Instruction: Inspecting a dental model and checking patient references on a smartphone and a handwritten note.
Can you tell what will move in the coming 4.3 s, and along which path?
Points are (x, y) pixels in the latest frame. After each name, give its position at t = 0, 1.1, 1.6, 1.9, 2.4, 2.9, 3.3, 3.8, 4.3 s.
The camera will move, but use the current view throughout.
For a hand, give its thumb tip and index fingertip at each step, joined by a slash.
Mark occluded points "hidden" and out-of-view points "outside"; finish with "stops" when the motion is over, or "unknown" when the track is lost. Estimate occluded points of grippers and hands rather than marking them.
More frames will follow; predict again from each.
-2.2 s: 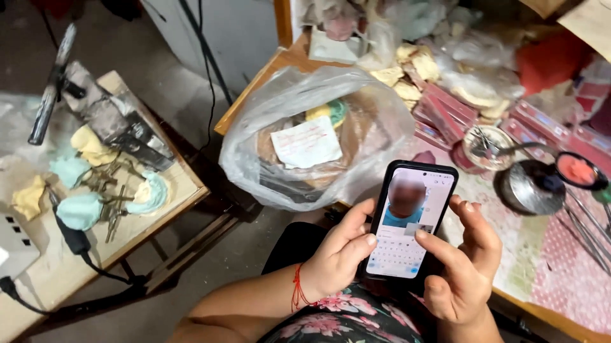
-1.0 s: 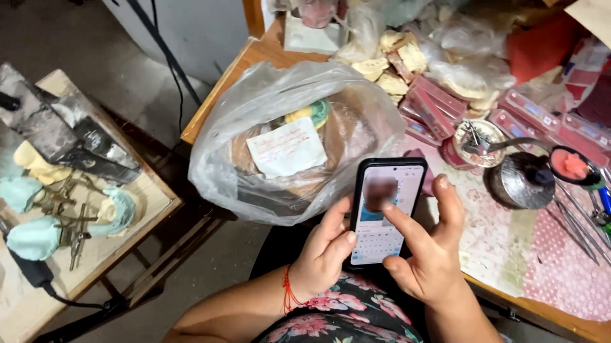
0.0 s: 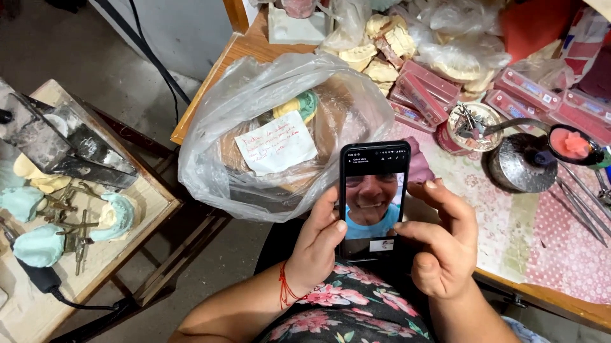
right hand: (429, 261)/(400, 228) (416, 264)/(395, 225) (418, 263)/(395, 227) (419, 263)/(397, 228) stops

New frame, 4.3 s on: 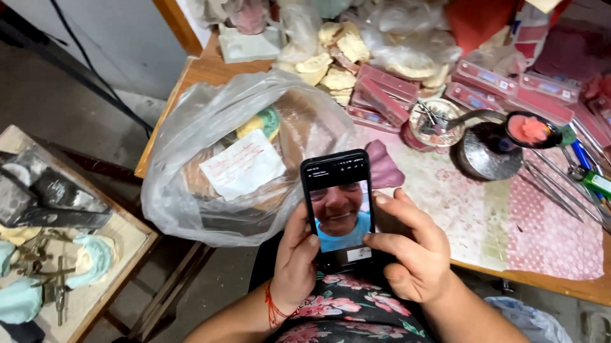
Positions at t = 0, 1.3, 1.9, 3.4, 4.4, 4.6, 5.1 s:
right hand: (397, 276)/(367, 239) (385, 280)/(355, 231) stops

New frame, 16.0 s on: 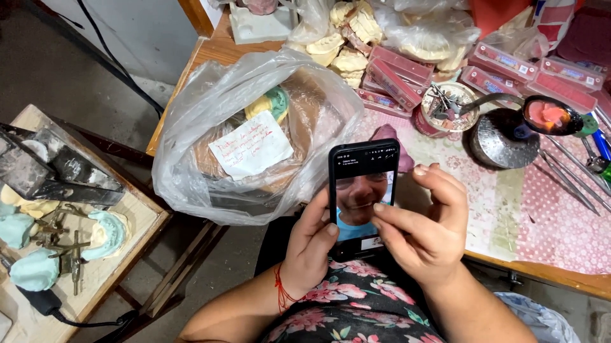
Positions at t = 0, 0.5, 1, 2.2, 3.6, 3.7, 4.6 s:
black smartphone: (363, 200) (354, 201) (351, 200) (350, 200) (358, 206) stops
left hand: (337, 224)/(339, 184) (334, 220)/(335, 183) (329, 226)/(324, 186) (322, 223)/(319, 186) (328, 231)/(327, 192) (326, 233)/(324, 193) (326, 233)/(334, 194)
right hand: (380, 218)/(380, 206) (402, 255)/(380, 223) (398, 252)/(374, 215) (391, 258)/(369, 210) (367, 228)/(385, 195) (368, 229)/(385, 195) (376, 230)/(393, 201)

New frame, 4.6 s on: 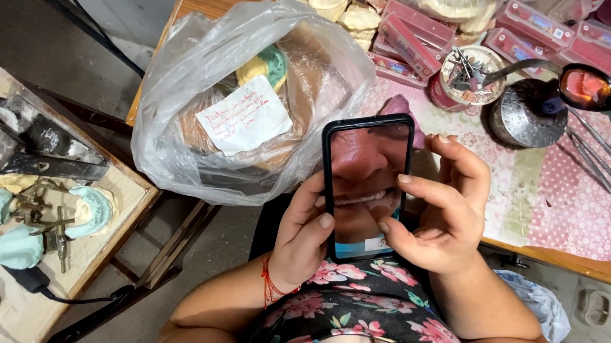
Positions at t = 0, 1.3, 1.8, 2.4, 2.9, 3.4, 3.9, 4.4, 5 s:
right hand: (384, 214)/(405, 182) (385, 214)/(404, 182) (386, 214)/(404, 182) (385, 213)/(404, 181) (384, 214)/(403, 183) (387, 218)/(409, 184) (414, 220)/(422, 185) (413, 220)/(418, 189) (413, 220)/(417, 189)

